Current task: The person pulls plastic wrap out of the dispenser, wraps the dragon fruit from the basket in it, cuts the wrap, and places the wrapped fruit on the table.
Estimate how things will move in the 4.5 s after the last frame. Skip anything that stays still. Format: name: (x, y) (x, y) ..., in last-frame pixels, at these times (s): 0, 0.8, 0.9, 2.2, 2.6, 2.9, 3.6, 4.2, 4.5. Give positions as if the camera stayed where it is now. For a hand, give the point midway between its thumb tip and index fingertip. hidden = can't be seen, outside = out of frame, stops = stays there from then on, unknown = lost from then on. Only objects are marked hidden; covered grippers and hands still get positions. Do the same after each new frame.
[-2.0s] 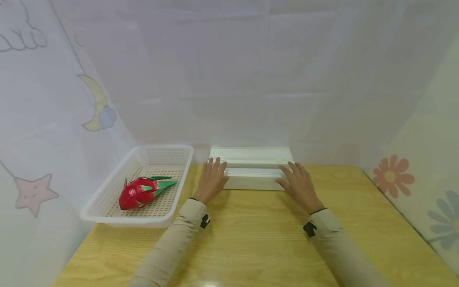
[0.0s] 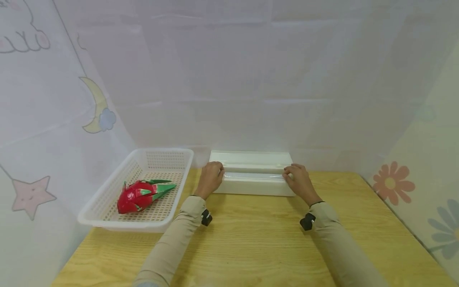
clear plastic wrap sheet: (253, 175) (254, 173) (255, 172) (256, 170) (257, 169) (257, 167) (258, 167) (259, 165) (260, 164)
left hand: (228, 171) (227, 167) (226, 166) (224, 160) (223, 158) (223, 157) (222, 153) (221, 150) (221, 148)
right hand: (289, 176) (292, 170) (292, 170) (299, 163) (300, 162) (302, 160) (306, 157) (309, 155) (311, 154)

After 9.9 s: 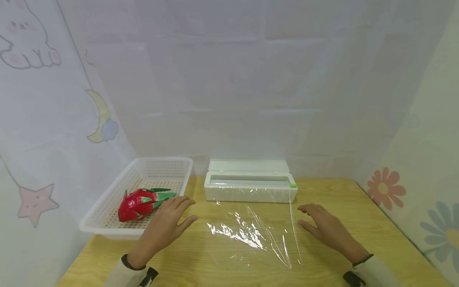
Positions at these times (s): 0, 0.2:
left hand: (200, 212) (188, 201)
right hand: (304, 217) (305, 203)

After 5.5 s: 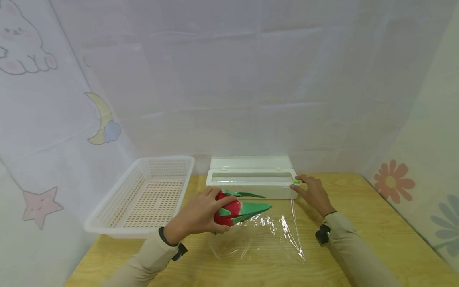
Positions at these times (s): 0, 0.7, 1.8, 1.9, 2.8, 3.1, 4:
red dragon fruit with green tips: (232, 209) (251, 224) (256, 225) stops
left hand: (237, 215) (259, 229) (263, 231) (264, 232) (267, 221) (241, 231) (221, 260)
right hand: (299, 183) (299, 183) (299, 183) (299, 183) (303, 182) (307, 204) (299, 267)

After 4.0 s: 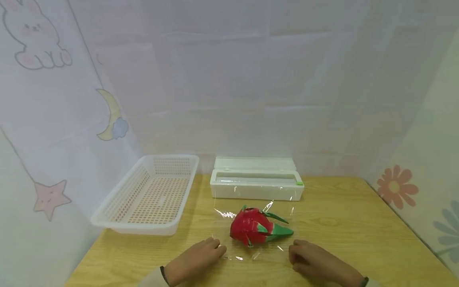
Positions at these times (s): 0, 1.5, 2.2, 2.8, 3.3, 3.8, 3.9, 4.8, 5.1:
red dragon fruit with green tips: (255, 227) (255, 227) (256, 226) (257, 215) (255, 211) (255, 213) (255, 212) (253, 209) (254, 208)
clear plastic wrap sheet: (255, 226) (258, 221) (257, 217) (258, 211) (257, 206) stops
left hand: (222, 259) (229, 258) (234, 246) (240, 212) (238, 208) (239, 207) (239, 207) (242, 203) (243, 205)
right hand: (299, 268) (297, 254) (297, 244) (290, 214) (288, 203) (276, 205) (276, 207) (269, 215) (268, 213)

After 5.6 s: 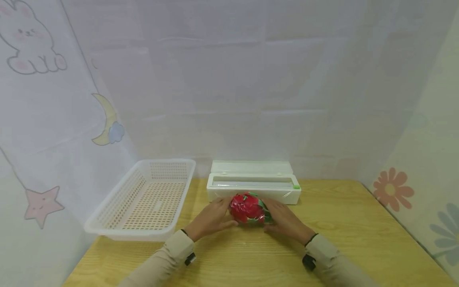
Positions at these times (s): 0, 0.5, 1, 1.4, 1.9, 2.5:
red dragon fruit with green tips: (250, 209) (250, 209) (250, 205) (250, 186) (252, 168) (252, 159)
clear plastic wrap sheet: (251, 206) (251, 207) (251, 204) (250, 187) (252, 171) (253, 163)
left hand: (245, 210) (243, 210) (242, 206) (239, 186) (238, 166) (237, 158)
right hand: (267, 215) (269, 213) (272, 209) (271, 189) (274, 166) (275, 159)

